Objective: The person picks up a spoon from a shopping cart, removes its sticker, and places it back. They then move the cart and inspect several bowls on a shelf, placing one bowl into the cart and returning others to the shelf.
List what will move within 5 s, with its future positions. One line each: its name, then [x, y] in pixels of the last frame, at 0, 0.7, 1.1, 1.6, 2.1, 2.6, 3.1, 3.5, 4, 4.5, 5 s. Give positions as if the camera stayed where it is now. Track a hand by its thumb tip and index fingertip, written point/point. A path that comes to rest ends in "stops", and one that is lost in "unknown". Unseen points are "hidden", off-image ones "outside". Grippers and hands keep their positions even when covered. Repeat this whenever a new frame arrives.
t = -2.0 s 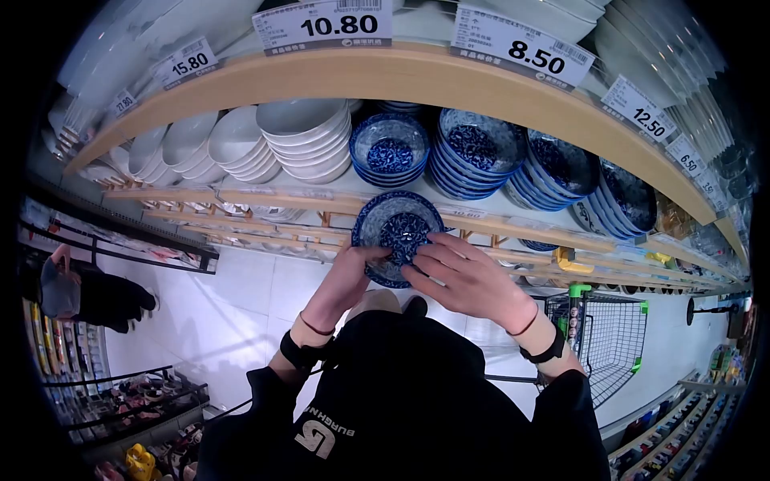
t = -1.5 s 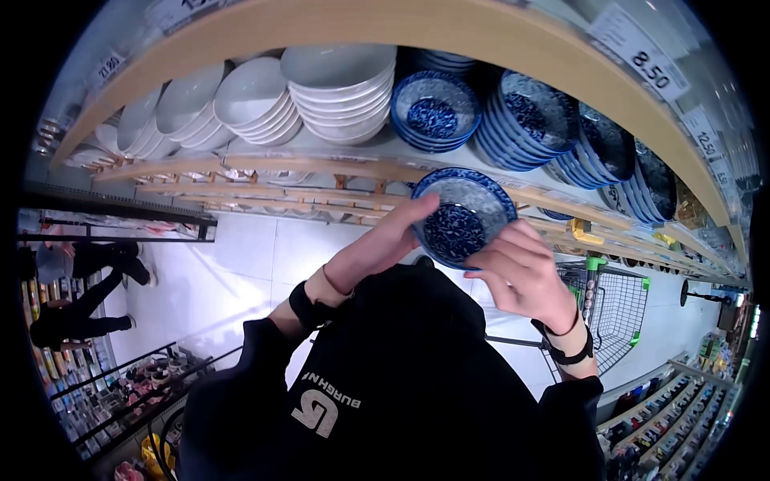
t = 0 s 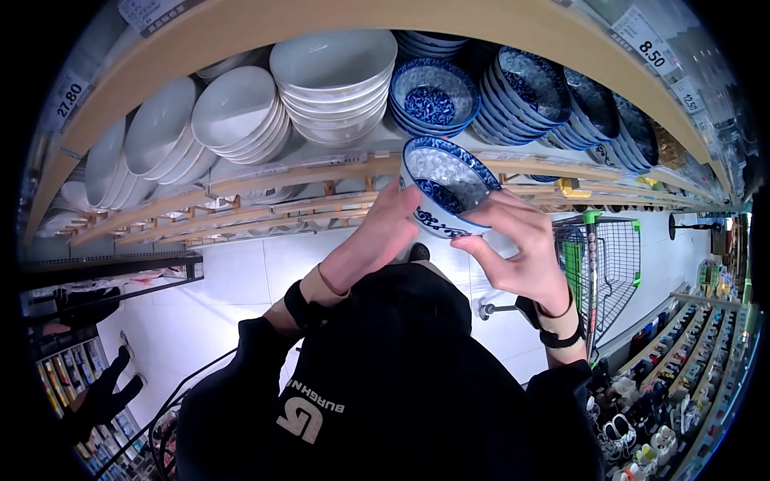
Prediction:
small blue-and-white patterned bowl: [449, 188] [450, 100] [444, 88] [436, 89] stops
left hand: [417, 181]/[438, 159] [400, 161]/[414, 133] [403, 155]/[415, 125] [404, 159]/[412, 126] [459, 135]/[466, 117] [474, 124]/[468, 113] [462, 124]/[457, 112] [468, 126]/[460, 111] [426, 152]/[431, 138] [421, 147]/[432, 134] [413, 147]/[422, 135]
right hand: [456, 242]/[462, 223] [461, 148]/[467, 135] [457, 127]/[462, 110] [450, 127]/[448, 113] [492, 146]/[493, 131] [467, 156]/[486, 129] [463, 156]/[483, 127] [465, 155]/[485, 125] [459, 134]/[463, 120] [451, 134]/[455, 119] [454, 131]/[460, 118]

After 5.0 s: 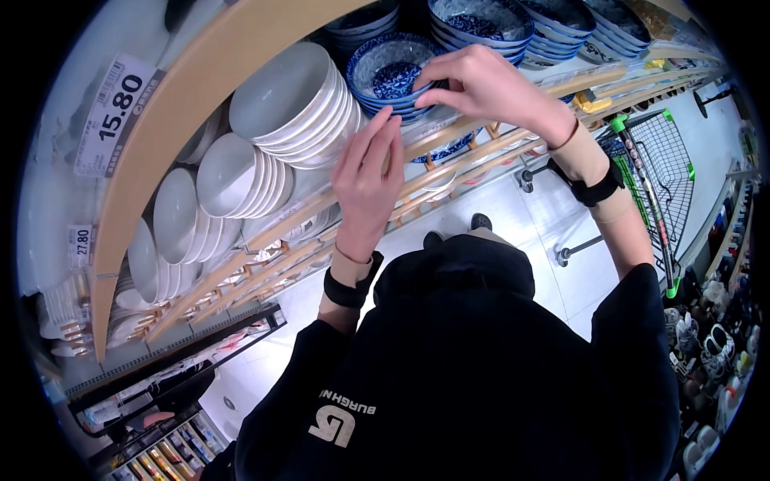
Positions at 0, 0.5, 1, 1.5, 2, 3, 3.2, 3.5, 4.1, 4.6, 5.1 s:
left hand: [395, 134]/[395, 119] [393, 133]/[393, 119] [394, 138]/[395, 127] [394, 143]/[393, 129] [393, 146]/[391, 132] [411, 133]/[375, 97] [410, 135]/[375, 100] [407, 135]/[369, 101] [412, 138]/[380, 100] [419, 142]/[371, 101] [398, 114]/[395, 95]
right hand: [424, 100]/[425, 85] [429, 96]/[423, 79] [427, 97]/[423, 82] [420, 107]/[416, 89] [416, 114]/[408, 90] [437, 128]/[450, 84] [440, 122]/[444, 73] [440, 115]/[444, 73] [444, 115]/[443, 74] [447, 111]/[434, 69] [428, 102]/[421, 87]

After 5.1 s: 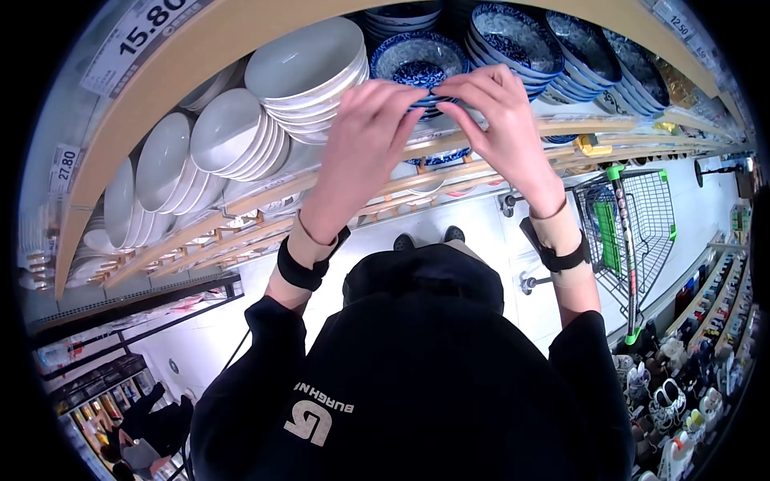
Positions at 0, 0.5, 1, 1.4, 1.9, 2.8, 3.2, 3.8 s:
left hand: [417, 112]/[420, 92] [405, 111]/[420, 95] [395, 113]/[424, 90] [399, 155]/[386, 127] [422, 134]/[379, 97] [420, 149]/[378, 98] [445, 103]/[443, 85] [484, 115]/[486, 93]
right hand: [448, 107]/[445, 92] [443, 100]/[444, 89] [441, 99]/[442, 90] [473, 129]/[474, 108] [454, 117]/[459, 86] [466, 123]/[470, 89] [470, 110]/[467, 70] [517, 163]/[520, 129]

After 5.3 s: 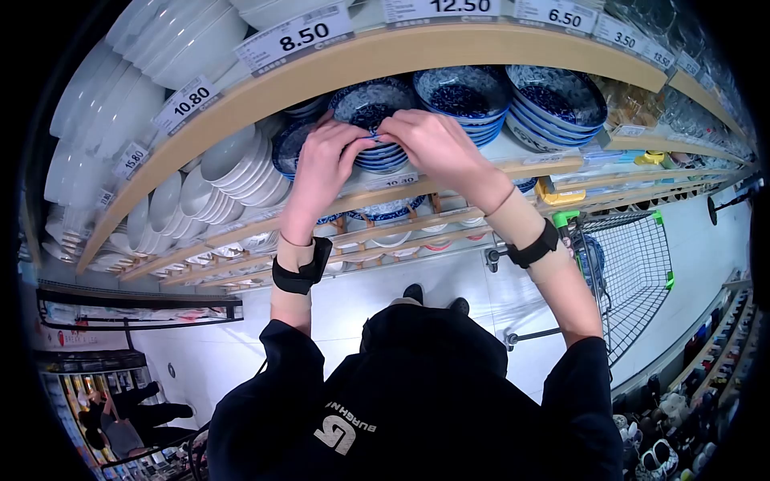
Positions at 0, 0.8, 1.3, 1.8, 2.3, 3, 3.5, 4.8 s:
blue-and-white patterned bowl: hidden hidden [590, 259] [590, 259] [590, 259] [591, 256] [593, 258] [674, 279]
left hand: [367, 142]/[365, 139] [440, 244]/[441, 230] [550, 324]/[556, 319] [598, 316]/[598, 311] [604, 284]/[613, 277] [597, 284]/[603, 276] [601, 283]/[607, 276] [669, 246]/[673, 259]
right hand: [393, 139]/[393, 132] [463, 250]/[461, 237] [551, 335]/[551, 328] [601, 355]/[602, 350] [624, 284]/[622, 282] [593, 265]/[596, 264] [595, 267]/[599, 261] [683, 283]/[683, 281]

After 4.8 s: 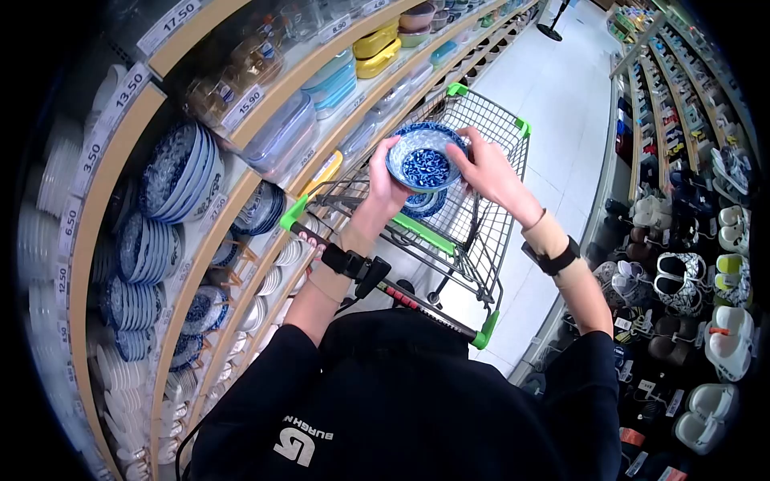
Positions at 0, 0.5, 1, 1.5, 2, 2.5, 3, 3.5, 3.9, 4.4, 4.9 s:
blue-and-white patterned bowl: [425, 162] [403, 165] [399, 159] [412, 163] [408, 164] [407, 177] [405, 178] [404, 175] [405, 178] [396, 187] [404, 181]
left hand: [392, 136]/[421, 138] [362, 137]/[409, 143] [359, 130]/[411, 136] [378, 138]/[402, 141] [366, 144]/[394, 139] [409, 179]/[390, 167] [412, 182]/[386, 171] [412, 181]/[387, 168] [365, 155]/[406, 157] [339, 164]/[400, 160] [354, 162]/[401, 158]
right hand: [449, 150]/[460, 143] [415, 199]/[415, 187] [421, 148]/[418, 151] [416, 122]/[419, 138] [427, 122]/[413, 137] [411, 133]/[403, 146] [405, 133]/[398, 142] [407, 131]/[401, 140] [394, 160]/[412, 160] [399, 229]/[404, 222] [395, 220]/[396, 209]

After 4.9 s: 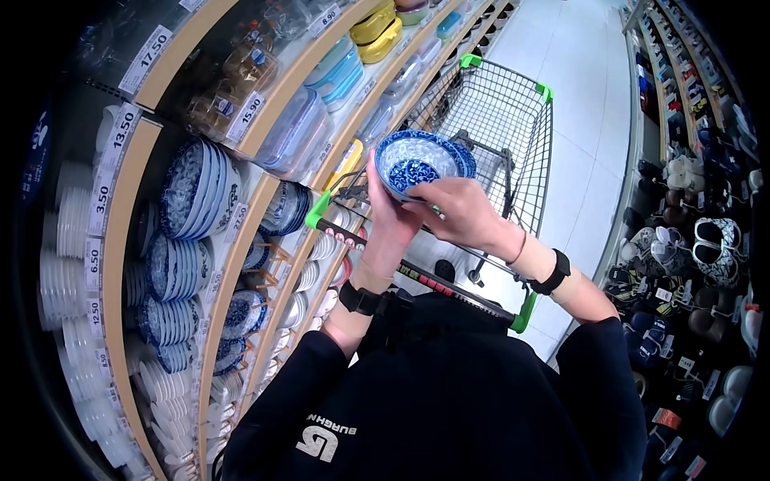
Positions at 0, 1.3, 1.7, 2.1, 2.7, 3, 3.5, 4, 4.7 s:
blue-and-white patterned bowl: [419, 167] [408, 178] [410, 177] [401, 205] [358, 255] [287, 300] [247, 356] [194, 363] [154, 344]
left hand: [365, 154]/[414, 142] [353, 156]/[407, 150] [359, 160]/[406, 154] [357, 184]/[397, 179] [325, 236]/[355, 228] [261, 287]/[285, 275] [225, 347]/[238, 336] [178, 365]/[184, 342] [164, 369]/[158, 344]
right hand: [415, 210]/[415, 198] [429, 206]/[427, 188] [417, 212]/[418, 194] [428, 246]/[417, 241] [390, 288]/[366, 286] [313, 329]/[293, 331] [274, 372]/[257, 374] [220, 378]/[208, 383] [168, 335]/[163, 338]

